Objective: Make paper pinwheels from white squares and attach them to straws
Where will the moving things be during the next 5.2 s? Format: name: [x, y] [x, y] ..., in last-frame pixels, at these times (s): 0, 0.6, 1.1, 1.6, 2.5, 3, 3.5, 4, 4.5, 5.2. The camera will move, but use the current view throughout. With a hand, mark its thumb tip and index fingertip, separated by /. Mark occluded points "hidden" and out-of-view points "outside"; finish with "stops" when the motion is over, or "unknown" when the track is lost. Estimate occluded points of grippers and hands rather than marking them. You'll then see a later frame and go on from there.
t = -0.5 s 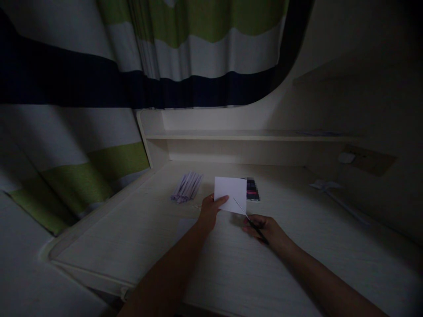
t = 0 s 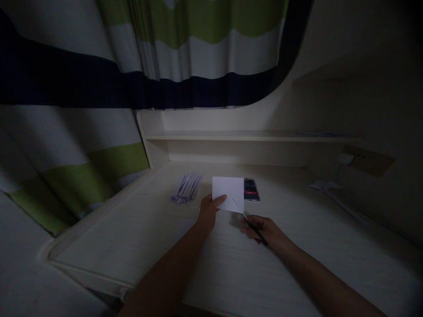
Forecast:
white paper square with diagonal cuts: [228, 194] [222, 190] [247, 227] [245, 222] [238, 196] [224, 186] [227, 188] stops
black-handled scissors: [249, 222] [255, 218] [265, 208] [263, 209] [266, 206] [251, 220] stops
left hand: [226, 197]/[227, 194] [222, 194]/[222, 191] [241, 227]/[243, 218] [234, 205]/[232, 202] [237, 205]/[238, 205] [233, 200]/[232, 202] [236, 203]/[236, 204] stops
right hand: [242, 229]/[243, 225] [248, 223]/[249, 218] [257, 212]/[256, 206] [257, 217]/[256, 208] [256, 210]/[258, 204] [244, 227]/[241, 222] stops

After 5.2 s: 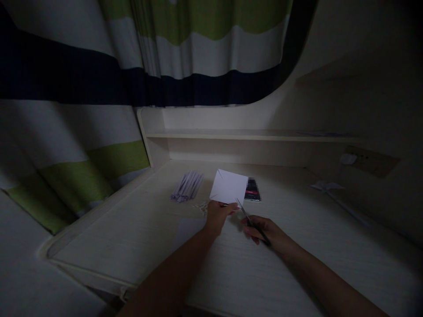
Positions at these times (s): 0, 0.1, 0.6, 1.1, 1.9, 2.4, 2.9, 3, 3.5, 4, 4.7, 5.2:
white paper square with diagonal cuts: [229, 188] [229, 189] [229, 189] [228, 189] [233, 191] [233, 190] [233, 191] [234, 191] [233, 191] [233, 191] [233, 191] [241, 198]
black-handled scissors: [251, 221] [250, 221] [250, 221] [249, 220] [251, 220] [252, 220] [252, 220] [252, 220] [253, 220] [252, 220] [253, 221] [267, 207]
left hand: [239, 204]/[238, 206] [239, 204]/[238, 206] [239, 204]/[238, 205] [239, 204]/[238, 205] [243, 207]/[240, 203] [232, 197]/[231, 195] [232, 197]/[229, 195] [232, 197]/[229, 195] [232, 198]/[229, 195] [232, 198]/[231, 197] [232, 198]/[229, 195] [235, 204]/[236, 202]
right hand: [244, 229]/[242, 224] [244, 228]/[242, 224] [244, 228]/[244, 225] [244, 227]/[244, 225] [244, 226]/[245, 225] [244, 226]/[246, 226] [244, 226]/[245, 225] [245, 226]/[245, 225] [245, 227]/[248, 227] [244, 226]/[247, 227] [246, 227]/[245, 227] [260, 209]/[258, 210]

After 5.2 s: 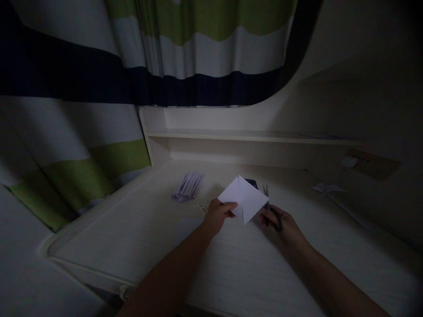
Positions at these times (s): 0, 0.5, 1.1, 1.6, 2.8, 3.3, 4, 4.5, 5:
white paper square with diagonal cuts: [243, 198] [249, 219] [251, 204] [225, 189] [230, 189] [230, 189] [233, 193] stops
black-handled scissors: [269, 208] [269, 210] [276, 207] [254, 220] stops
left hand: [237, 205]/[237, 203] [242, 213]/[243, 212] [252, 216]/[252, 216] [235, 201]/[235, 201] [240, 205]/[239, 206] [240, 205]/[239, 205] [243, 209]/[240, 208] stops
right hand: [261, 210]/[260, 210] [259, 218]/[258, 208] [263, 210]/[264, 203] [248, 227]/[243, 219] [247, 228]/[241, 223] [247, 228]/[243, 224] [247, 228]/[243, 224] [247, 227]/[246, 226] [247, 227]/[247, 227]

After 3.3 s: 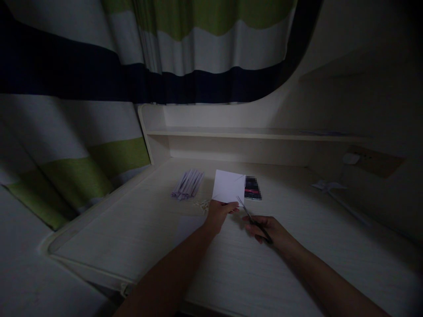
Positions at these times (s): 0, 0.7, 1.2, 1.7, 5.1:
white paper square with diagonal cuts: [229, 188] [232, 191] [232, 190] [232, 189] [195, 182]
black-handled scissors: [252, 220] [252, 219] [252, 219] [253, 219] [236, 207]
left hand: [239, 203]/[238, 203] [242, 207]/[239, 206] [243, 207]/[239, 202] [243, 206]/[239, 203] [199, 189]/[196, 187]
right hand: [246, 226]/[242, 222] [246, 226]/[242, 222] [246, 225]/[245, 224] [246, 225]/[246, 225] [238, 211]/[239, 208]

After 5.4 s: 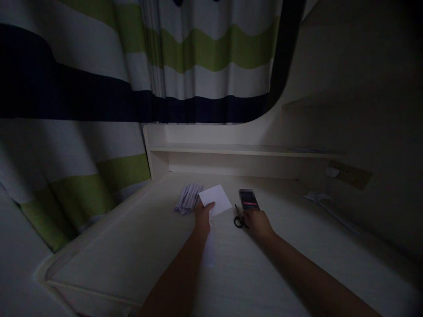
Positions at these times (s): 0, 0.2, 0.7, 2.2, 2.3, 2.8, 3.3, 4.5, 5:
white paper square with diagonal cuts: [216, 201] [230, 205] [249, 220] [249, 220] [249, 220] [249, 220] [255, 226] stops
right hand: [243, 212]/[242, 217] [255, 209]/[252, 212] [267, 217]/[266, 210] [264, 231]/[255, 221] [264, 231]/[254, 221] [265, 228]/[258, 220] [257, 227]/[258, 229] [259, 223]/[264, 230] [264, 218]/[262, 224]

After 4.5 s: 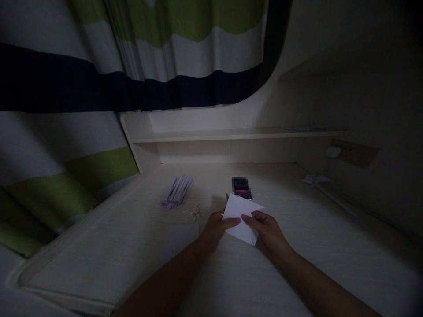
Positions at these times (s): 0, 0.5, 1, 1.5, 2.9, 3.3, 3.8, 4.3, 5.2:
white paper square with diagonal cuts: [241, 218] [240, 219] [244, 231] [240, 234] [239, 233] [241, 234] [242, 238] [241, 231] [239, 220]
left hand: [240, 221]/[241, 218] [238, 221]/[240, 220] [242, 232]/[242, 230] [240, 232]/[240, 232] [239, 230]/[240, 228] [240, 235]/[238, 233] [242, 241]/[239, 239] [242, 233]/[240, 221] [241, 224]/[240, 219]
right hand: [244, 216]/[250, 223] [249, 211]/[248, 216] [250, 213]/[248, 210] [251, 228]/[243, 226] [251, 228]/[240, 231] [255, 217]/[245, 218] [244, 237]/[237, 233] [245, 232]/[240, 230] [243, 221]/[240, 219]

